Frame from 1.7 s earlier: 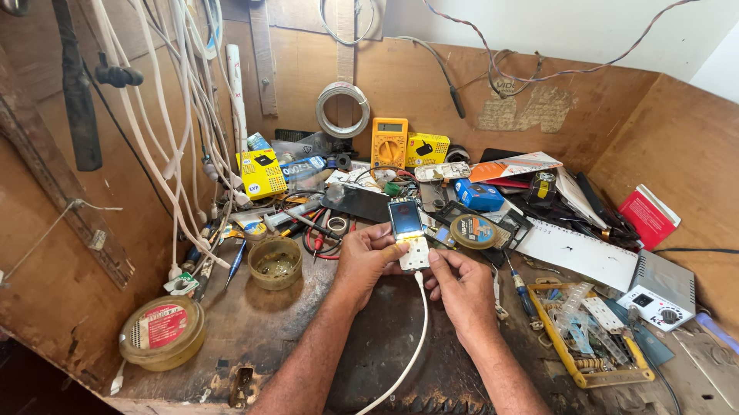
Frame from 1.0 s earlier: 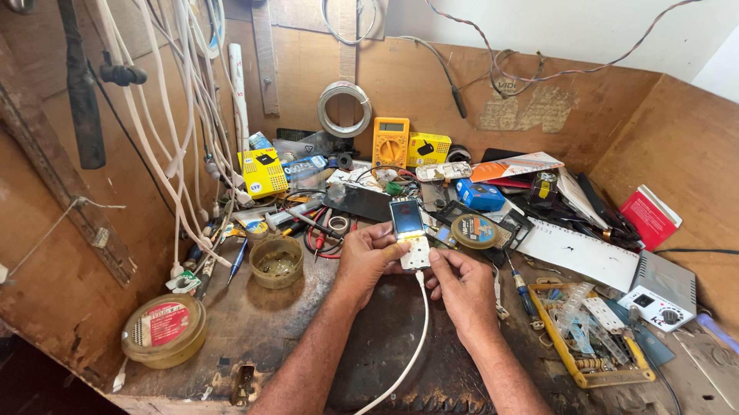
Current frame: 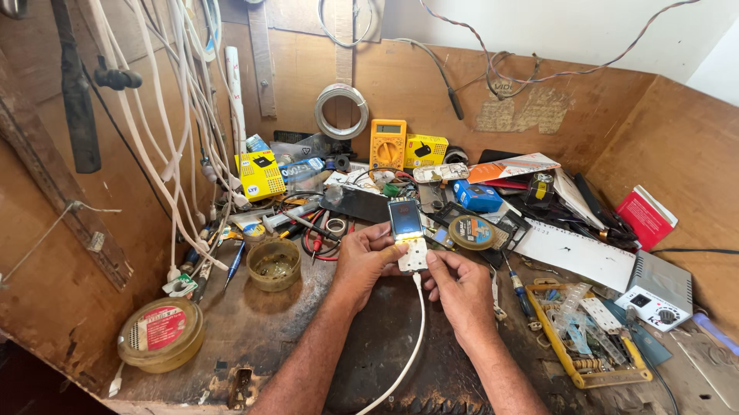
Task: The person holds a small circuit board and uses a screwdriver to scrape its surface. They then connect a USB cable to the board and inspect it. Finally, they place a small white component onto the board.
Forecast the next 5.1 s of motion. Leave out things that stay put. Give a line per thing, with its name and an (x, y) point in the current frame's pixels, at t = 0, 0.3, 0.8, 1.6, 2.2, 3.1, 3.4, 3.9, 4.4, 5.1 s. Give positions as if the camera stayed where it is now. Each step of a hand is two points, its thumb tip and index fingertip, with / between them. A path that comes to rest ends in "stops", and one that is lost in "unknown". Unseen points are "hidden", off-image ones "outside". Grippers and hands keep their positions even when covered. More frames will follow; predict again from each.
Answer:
white USB cable: (416, 349) (416, 349) (415, 349) (414, 351) (414, 352) (416, 352) (416, 352) (416, 353) (410, 352) (400, 347)
left hand: (406, 247)/(405, 226) (406, 247)/(405, 226) (406, 247)/(404, 225) (405, 249)/(404, 231) (409, 251)/(408, 234) (408, 248)/(408, 237) (394, 230)/(405, 239) (391, 226)/(402, 236) (420, 234)/(413, 240) (423, 228)/(413, 231)

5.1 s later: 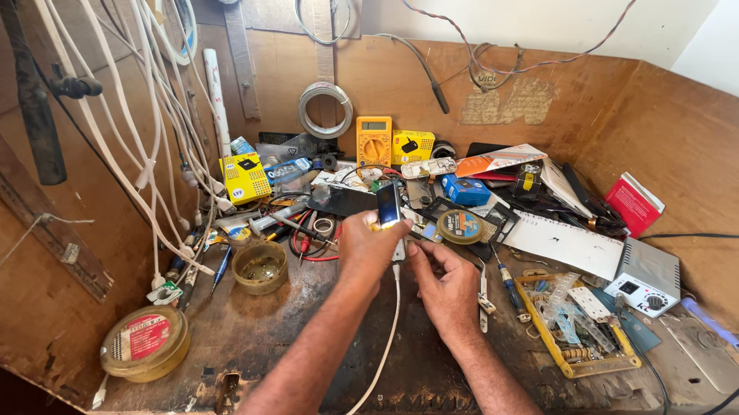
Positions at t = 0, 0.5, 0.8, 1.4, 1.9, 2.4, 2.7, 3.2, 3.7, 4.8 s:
small phone circuit board with screen: (391, 219) (376, 215) (373, 218) (376, 225) (383, 232) (370, 225) (374, 226) (355, 210) (342, 209) (373, 233)
white USB cable: (389, 344) (387, 335) (389, 335) (389, 339) (387, 342) (392, 347) (390, 346) (385, 334) (325, 333) (333, 325)
left hand: (409, 223)/(400, 227) (367, 212)/(388, 202) (360, 214)/(387, 198) (372, 216)/(386, 212) (391, 224)/(382, 228) (379, 215)/(370, 224) (378, 218)/(379, 224) (349, 202)/(364, 205) (334, 205)/(357, 198) (375, 244)/(384, 230)
right hand: (412, 249)/(411, 245) (414, 249)/(411, 252) (397, 256)/(396, 268) (392, 262)/(394, 270) (394, 270)/(401, 282) (397, 276)/(405, 286) (403, 270)/(413, 283) (400, 243)/(402, 260) (366, 187)/(368, 189) (379, 267)/(384, 239)

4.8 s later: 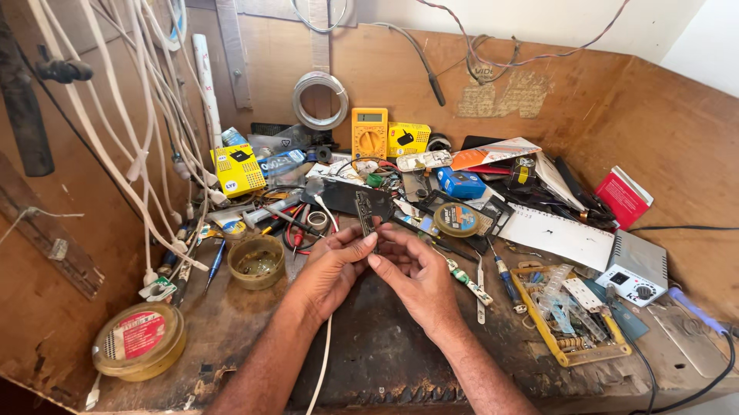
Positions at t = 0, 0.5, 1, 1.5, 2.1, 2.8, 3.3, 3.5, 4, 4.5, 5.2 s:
small phone circuit board with screen: (368, 226) (379, 223) (376, 232) (371, 238) (375, 240) (377, 240) (377, 240) (379, 242) (377, 242) stops
round tin with blue and orange label: (456, 219) (456, 219) (456, 219) (456, 219) (451, 218) (478, 214) hidden hidden hidden (482, 231) (482, 231)
left hand: (370, 237)/(379, 222) (375, 224)/(386, 222) (365, 222)/(383, 219) (356, 217)/(379, 214) stops
right hand: (375, 260)/(380, 232) (378, 260)/(387, 230) (373, 263)/(386, 232) (382, 254)/(389, 232) (435, 236)/(461, 195) (466, 233)/(488, 195) (432, 234)/(431, 216) (433, 234)/(429, 211) (433, 218)/(437, 209) (403, 286)/(409, 270) (413, 281)/(423, 261)

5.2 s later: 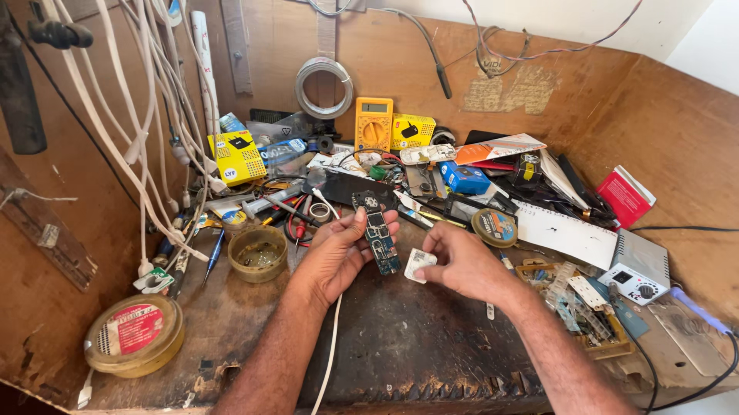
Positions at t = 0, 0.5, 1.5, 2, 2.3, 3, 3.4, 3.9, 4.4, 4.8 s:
small white metal shield plate: (419, 265) (428, 264) (434, 272) (399, 228) (387, 229) (382, 228) (379, 229) (380, 225) stops
left hand: (362, 210)/(381, 212) (362, 210)/(390, 202) (375, 224)/(391, 204) (370, 222)/(381, 206) (371, 223)/(382, 211) (369, 217)/(379, 216) stops
right hand: (418, 276)/(428, 256) (430, 262)/(429, 247) (429, 292)/(438, 265) (394, 242)/(402, 216) (380, 243)/(389, 218) (374, 253)/(384, 222) (373, 254)/(378, 225) (378, 251)/(380, 230) (380, 248)/(387, 227) (378, 249)/(381, 227)

